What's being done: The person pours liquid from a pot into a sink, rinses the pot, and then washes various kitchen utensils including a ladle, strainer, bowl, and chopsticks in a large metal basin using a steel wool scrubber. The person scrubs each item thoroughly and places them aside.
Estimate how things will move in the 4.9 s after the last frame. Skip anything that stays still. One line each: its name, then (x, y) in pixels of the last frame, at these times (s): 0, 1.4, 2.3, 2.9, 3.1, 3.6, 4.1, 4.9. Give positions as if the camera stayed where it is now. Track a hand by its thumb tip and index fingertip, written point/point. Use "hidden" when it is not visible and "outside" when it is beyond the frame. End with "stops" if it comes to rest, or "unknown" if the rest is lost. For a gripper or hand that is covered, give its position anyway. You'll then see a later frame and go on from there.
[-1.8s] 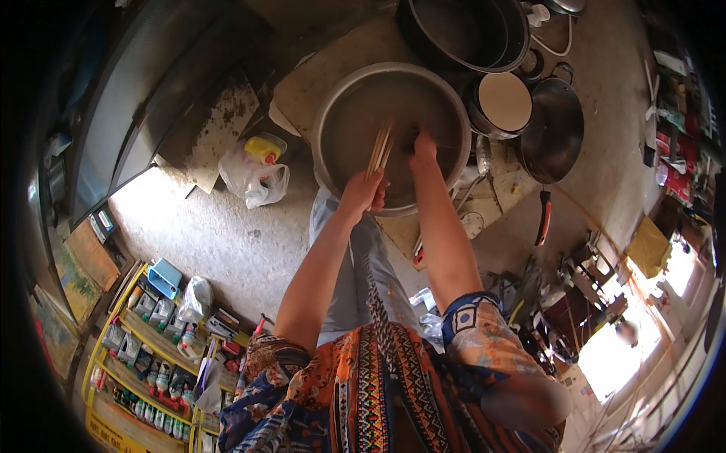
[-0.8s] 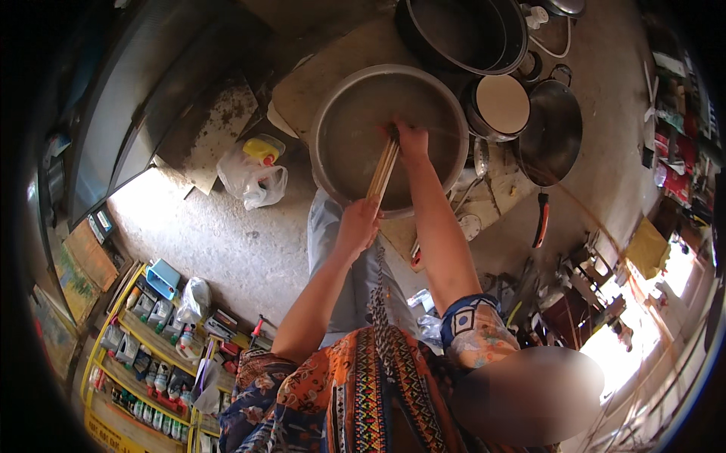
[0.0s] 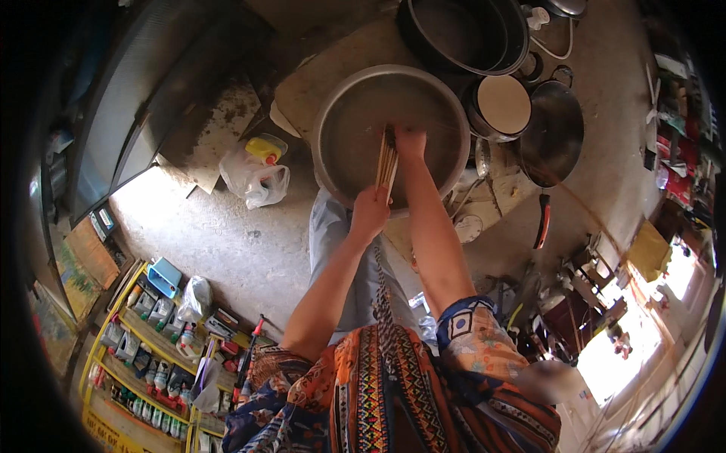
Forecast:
bundle of wooden chopsticks: (386, 165) (369, 154) (368, 170) (379, 179) (370, 171) (366, 172) (369, 168) (383, 170)
steel wool scrubber: (390, 135) hidden (368, 161) (387, 139) (403, 136) (401, 141) hidden hidden
left hand: (385, 183)/(385, 202) (369, 166)/(373, 183) (366, 196)/(367, 213) (374, 203)/(374, 218) (369, 193)/(371, 211) (367, 182)/(369, 189) (364, 183)/(366, 191) (374, 214)/(373, 221)
right hand: (392, 122)/(392, 127) (400, 131)/(394, 136) (368, 149)/(365, 155) (394, 124)/(393, 136) (411, 120)/(414, 123) (396, 140)/(399, 128) (365, 153)/(370, 130) (426, 125)/(427, 117)

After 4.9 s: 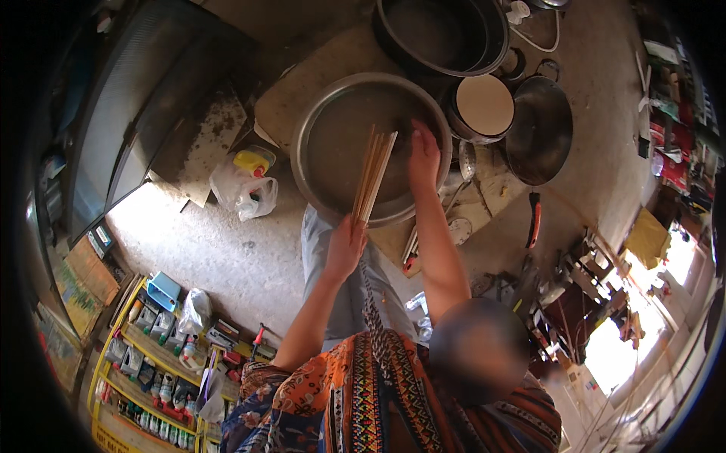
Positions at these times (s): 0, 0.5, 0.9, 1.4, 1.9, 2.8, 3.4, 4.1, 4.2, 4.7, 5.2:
bundle of wooden chopsticks: (372, 179) (380, 178) (396, 181) (375, 167) (362, 175) (368, 168) (365, 164) (350, 183) (353, 178) (363, 169) (359, 169)
left hand: (364, 224)/(363, 230) (365, 222)/(356, 214) (371, 220)/(361, 210) (360, 210)/(354, 206) (354, 176)/(367, 186) (366, 175)/(367, 183) (364, 177)/(359, 184) (351, 196)/(350, 202) (352, 194)/(350, 198) (360, 188)/(356, 186) (358, 187)/(350, 188)
right hand: (415, 132)/(415, 123) (400, 153)/(402, 153) (446, 125)/(443, 119) (450, 112)/(449, 110) (377, 216)/(367, 200) (369, 146)/(379, 137) (372, 140)/(368, 128) (387, 138)/(387, 124) (388, 140)/(386, 126) (382, 158)/(370, 140) (379, 143)/(379, 127)

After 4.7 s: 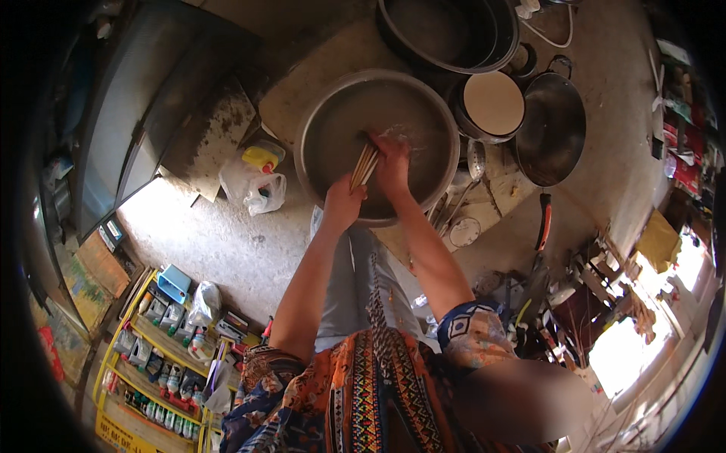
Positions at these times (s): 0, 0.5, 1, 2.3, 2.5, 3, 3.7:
bundle of wooden chopsticks: (364, 168) (360, 168) (352, 179) (354, 174) (349, 169) (353, 177) (396, 143)
steel wool scrubber: (371, 139) (369, 150) (368, 160) (382, 155) (374, 153) (355, 148) hidden
left hand: (361, 187)/(358, 185) (359, 186)/(351, 187) (352, 185)/(357, 192) (359, 188)/(360, 196) (354, 189)/(353, 187) (357, 187)/(358, 191) (394, 190)/(385, 185)
right hand: (383, 157)/(371, 138) (381, 141)/(381, 124) (373, 168)/(372, 149) (378, 156)/(380, 141) (337, 171)/(351, 152) (345, 149)/(359, 137) (377, 109)/(381, 119)

